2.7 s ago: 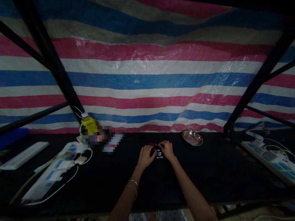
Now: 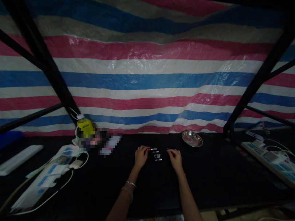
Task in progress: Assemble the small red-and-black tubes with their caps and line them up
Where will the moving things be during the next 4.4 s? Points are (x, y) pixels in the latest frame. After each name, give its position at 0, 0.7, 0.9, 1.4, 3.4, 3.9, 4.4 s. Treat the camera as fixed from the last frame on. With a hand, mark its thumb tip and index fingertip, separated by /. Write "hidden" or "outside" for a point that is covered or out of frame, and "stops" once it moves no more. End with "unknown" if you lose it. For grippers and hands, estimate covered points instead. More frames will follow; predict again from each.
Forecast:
left hand: (147, 149)/(151, 148) (148, 150)/(150, 148) (146, 148)/(148, 147) (145, 147)/(146, 146) stops

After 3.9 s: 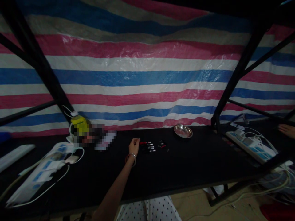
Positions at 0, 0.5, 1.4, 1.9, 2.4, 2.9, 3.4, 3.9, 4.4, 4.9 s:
small black cap: (168, 150) (168, 150) hidden hidden (162, 154) (163, 153) (162, 153) (161, 152) (157, 149) (157, 148)
left hand: (139, 138)/(139, 140) (139, 139)/(139, 140) (141, 140)/(139, 139) (156, 154)/(159, 151) (162, 158)/(163, 156) (161, 154)/(162, 153) (160, 154)/(162, 153) (162, 154)/(162, 154) (154, 154)/(154, 149) (148, 154)/(149, 153)

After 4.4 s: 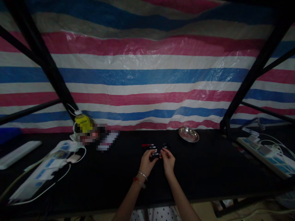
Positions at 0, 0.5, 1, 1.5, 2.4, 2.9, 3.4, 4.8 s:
black pen-like tube: (154, 157) (153, 157) (157, 153) (157, 152) (156, 153) (154, 151) (152, 151) (151, 158)
small black cap: (160, 153) (160, 152) (167, 150) (166, 149) (164, 149) hidden hidden hidden
left hand: (157, 159)/(157, 152) (151, 158)/(152, 157) (157, 154)/(157, 153) (155, 152)/(155, 153) (155, 152)/(155, 154) (153, 151)/(153, 153) (148, 150)/(148, 152) (141, 152)/(142, 153)
right hand: (161, 151)/(162, 148) (161, 150)/(162, 148) (169, 149)/(171, 147) (168, 149)/(171, 147) (167, 148)/(169, 146) (158, 152)/(160, 146) (161, 150)/(162, 149) (169, 152)/(167, 149)

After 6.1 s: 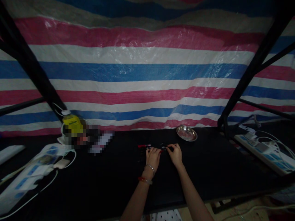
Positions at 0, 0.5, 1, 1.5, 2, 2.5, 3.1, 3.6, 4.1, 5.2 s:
left hand: (159, 153)/(162, 152) (155, 156)/(159, 151) (156, 153)/(159, 151) (160, 157)/(162, 151) (165, 158)/(169, 151) (165, 161)/(171, 155) (164, 154)/(166, 154) (163, 153)/(166, 151) (160, 151)/(162, 149) (157, 150)/(155, 145)

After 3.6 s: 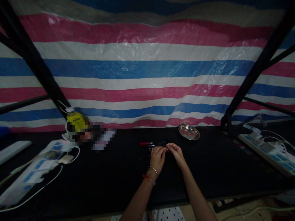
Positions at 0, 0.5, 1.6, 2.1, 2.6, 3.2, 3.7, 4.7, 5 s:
left hand: (165, 150)/(168, 149) (162, 148)/(164, 147) (159, 148)/(157, 143) (149, 148)/(142, 141) (147, 147)/(145, 140) (153, 146)/(153, 139) (148, 145)/(151, 149) (145, 159)/(144, 151) (145, 159)/(144, 153)
right hand: (167, 146)/(167, 146) (169, 145)/(167, 145) (164, 146)/(164, 142) (158, 149)/(156, 146) (158, 148)/(156, 145) (155, 141)/(153, 135) (156, 140)/(156, 138) (155, 151)/(154, 149) (154, 153)/(154, 151)

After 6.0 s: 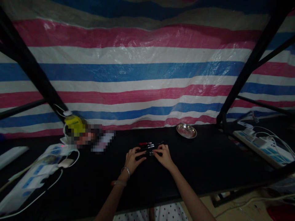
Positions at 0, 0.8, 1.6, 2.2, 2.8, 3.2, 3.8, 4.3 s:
left hand: (144, 158)/(146, 152) (144, 155)/(144, 150) (164, 146)/(165, 148) (164, 145)/(166, 144) (164, 145)/(167, 147) (164, 146)/(167, 148) (165, 148)/(171, 146) (166, 148)/(170, 145)
right hand: (154, 152)/(152, 151) (169, 147)/(166, 142) (167, 147)/(165, 143) (166, 147)/(164, 145) (165, 148)/(164, 146) (165, 148)/(163, 147) (179, 141)/(178, 141) (172, 141)/(172, 140)

